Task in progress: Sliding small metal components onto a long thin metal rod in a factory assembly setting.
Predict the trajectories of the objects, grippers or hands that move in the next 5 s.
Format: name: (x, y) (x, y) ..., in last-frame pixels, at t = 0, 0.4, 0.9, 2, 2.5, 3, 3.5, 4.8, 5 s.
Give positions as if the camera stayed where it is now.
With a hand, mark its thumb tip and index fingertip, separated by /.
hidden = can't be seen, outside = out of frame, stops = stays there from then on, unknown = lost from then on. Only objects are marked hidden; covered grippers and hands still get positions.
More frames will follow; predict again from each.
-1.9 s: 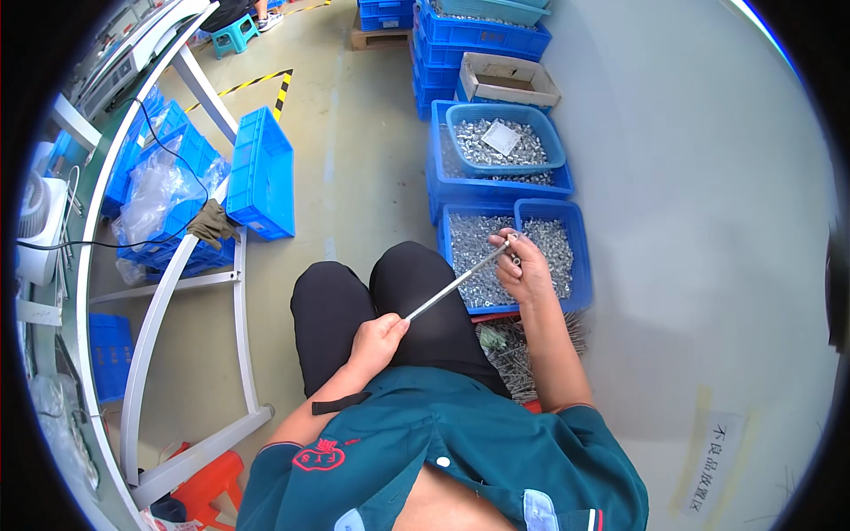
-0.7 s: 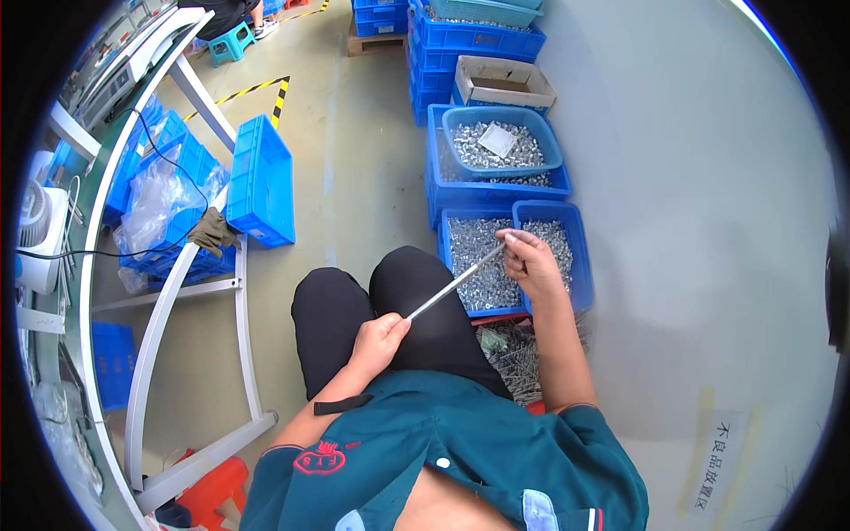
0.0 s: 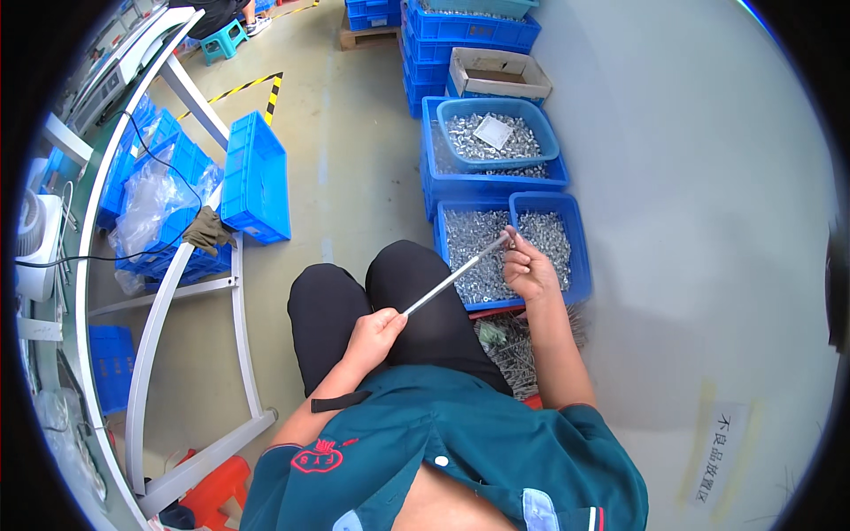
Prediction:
right hand: (519, 236)/(510, 228) (515, 235)/(510, 222) (512, 230)/(510, 222) (518, 229)/(511, 218) (512, 231)/(505, 217) (503, 240)/(494, 222) (514, 227)/(503, 217) (512, 230)/(508, 209) (511, 231)/(505, 209)

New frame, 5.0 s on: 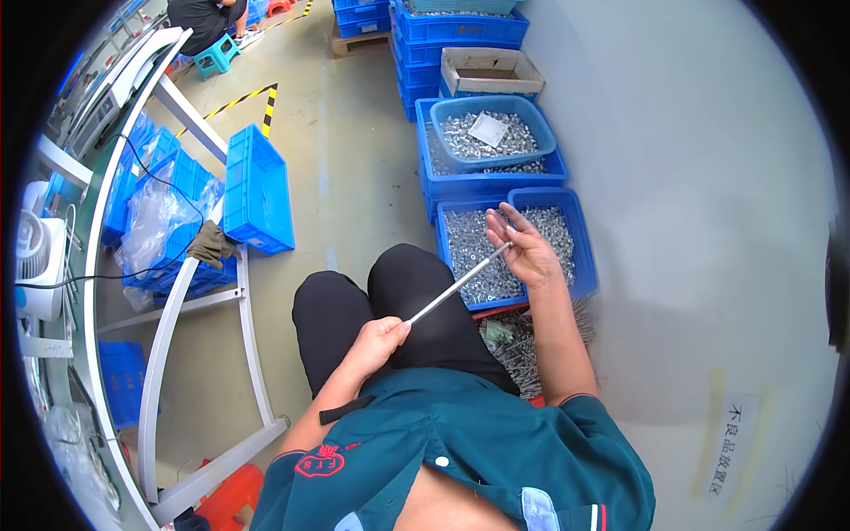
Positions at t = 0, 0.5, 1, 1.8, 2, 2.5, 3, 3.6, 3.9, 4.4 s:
long thin metal rod: (458, 284) (450, 279) (503, 245) (482, 270) (479, 272) (475, 273) (472, 273) (471, 270) (464, 263) (463, 260)
handful of small metal nuts: hidden hidden hidden hidden hidden hidden (488, 269) (497, 258) (502, 248) (508, 239)
left hand: (407, 326)/(399, 344) (407, 320)/(400, 337) (464, 282)/(460, 303) (431, 312)/(423, 334) (431, 313)/(423, 334) unknown
right hand: (509, 229)/(502, 207) (498, 229)/(481, 227) (472, 285)/(458, 284) (495, 256)/(494, 255) (480, 295)/(492, 274) (464, 280)/(464, 270) (489, 251)/(482, 253) (496, 239)/(485, 234) (504, 230)/(492, 227) (508, 217)/(501, 216)

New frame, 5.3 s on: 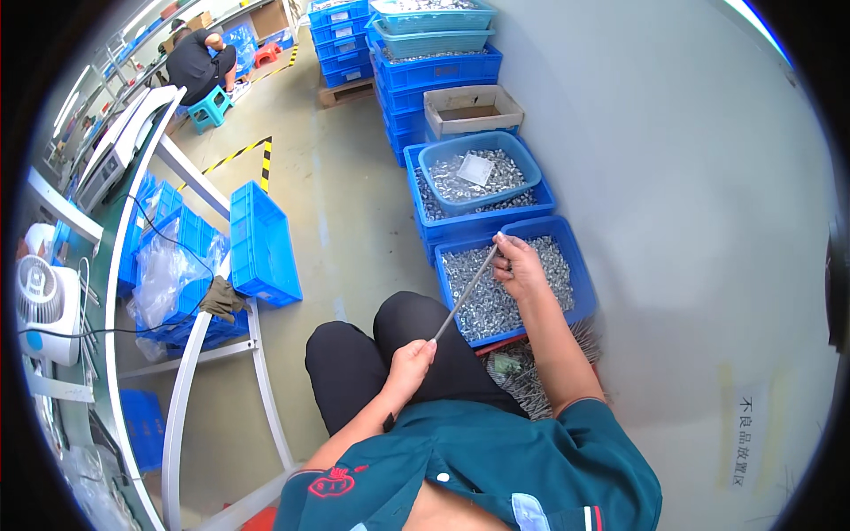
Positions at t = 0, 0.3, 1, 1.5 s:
long thin metal rod: (466, 291) (470, 290) (464, 270) (463, 296)
handful of small metal nuts: (506, 263) (510, 260) (495, 287) (516, 270)
left hand: (433, 343)/(430, 362) (436, 340)/(431, 360) (431, 325)/(428, 346) (426, 345)/(421, 363)
right hand: (499, 235)/(498, 241) (503, 234)/(504, 240) (482, 272)/(474, 275) (513, 240)/(503, 248)

